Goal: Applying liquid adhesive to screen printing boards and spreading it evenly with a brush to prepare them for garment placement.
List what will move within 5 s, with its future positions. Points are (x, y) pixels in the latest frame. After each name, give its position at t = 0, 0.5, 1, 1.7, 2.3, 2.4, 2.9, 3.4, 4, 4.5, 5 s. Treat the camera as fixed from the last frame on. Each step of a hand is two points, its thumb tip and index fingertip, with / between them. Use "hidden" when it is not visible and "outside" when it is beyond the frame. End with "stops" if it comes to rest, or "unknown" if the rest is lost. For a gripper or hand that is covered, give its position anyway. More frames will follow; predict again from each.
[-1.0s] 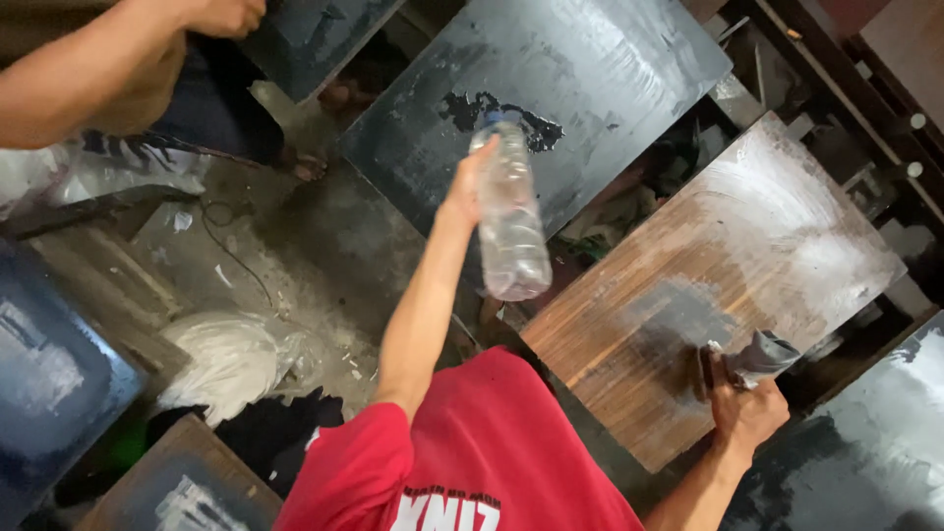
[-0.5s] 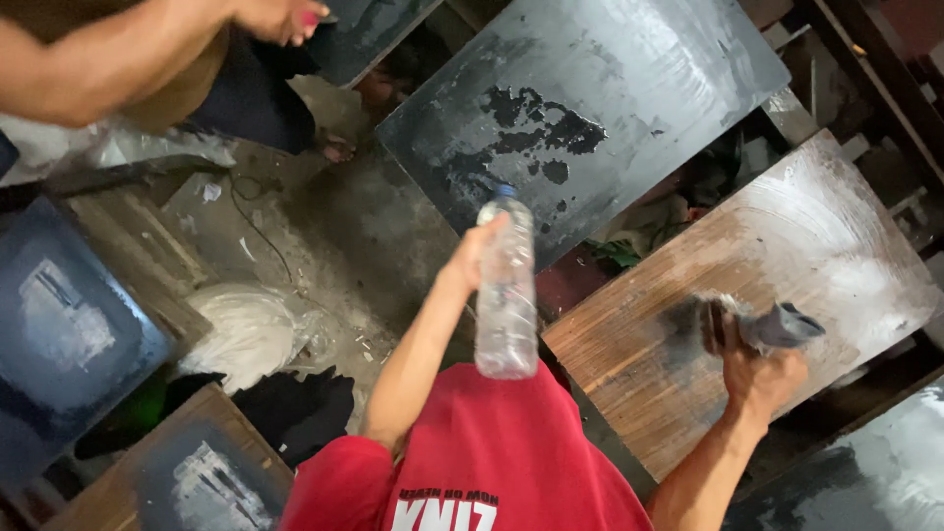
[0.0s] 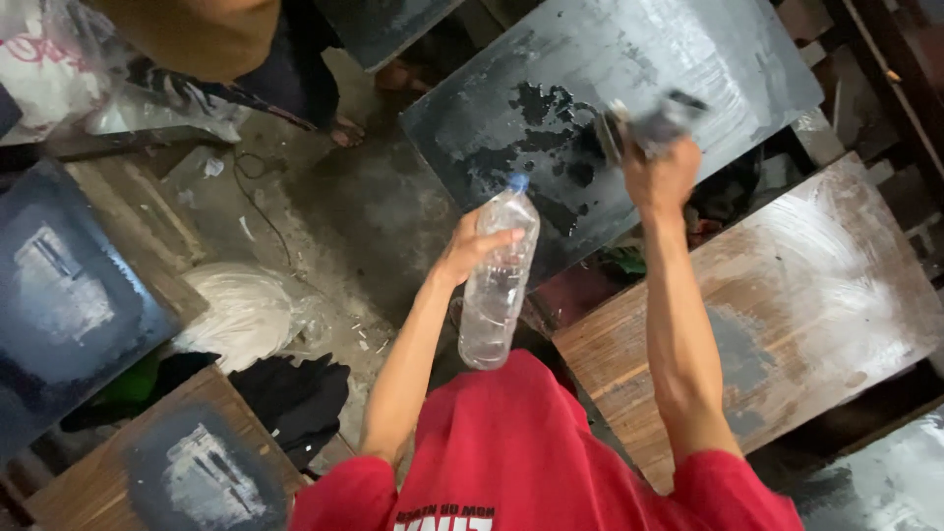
clear plastic bottle with blue cap: (497, 276) (432, 319) (418, 332) (428, 331) (412, 392) (405, 404) (395, 410) (387, 325) (417, 296) (419, 283) (409, 276)
brush with gray wrapped handle: (649, 127) (585, 92) (477, 164) (654, 155) (602, 259) (657, 212) (424, 185) (544, 144) (711, 88) (665, 2) (821, 105)
left hand: (528, 235)/(516, 216) (447, 315)/(426, 275) (429, 328)/(407, 291) (440, 332)/(420, 293) (426, 393)/(394, 358) (420, 404)/(388, 371) (404, 403)/(375, 377) (394, 325)/(366, 302) (419, 290)/(395, 261) (416, 278)/(391, 248) (408, 268)/(389, 235)
right hand: (621, 126)/(639, 127) (593, 110)/(602, 103) (527, 121)/(533, 123) (628, 155)/(648, 171) (607, 262)/(606, 256) (655, 223)/(650, 220) (432, 191)/(437, 179) unknown

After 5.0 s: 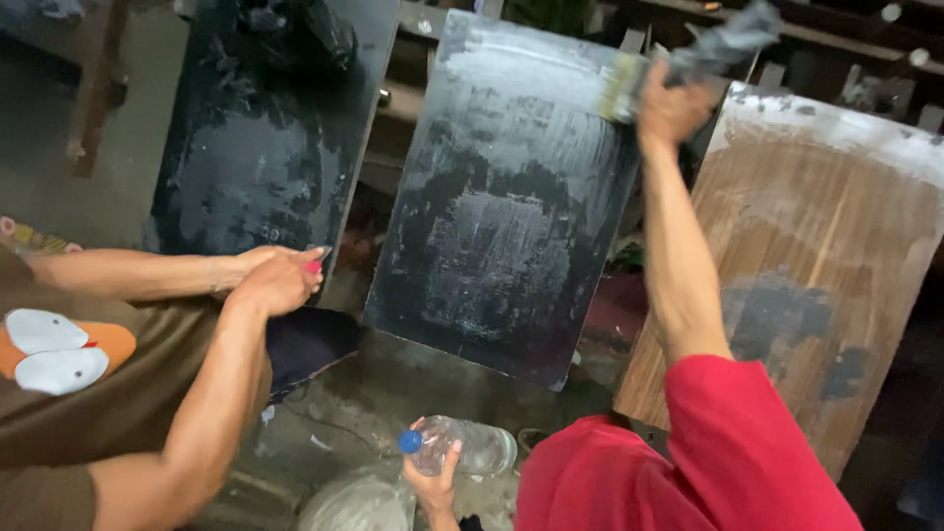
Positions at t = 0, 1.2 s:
clear plastic bottle with blue cap: (462, 447) (455, 424)
brush with gray wrapped handle: (679, 71) (582, 101)
left hand: (456, 442)/(423, 422) (453, 423)/(420, 408)
right hand: (659, 55)/(672, 65) (575, 99)/(579, 99)

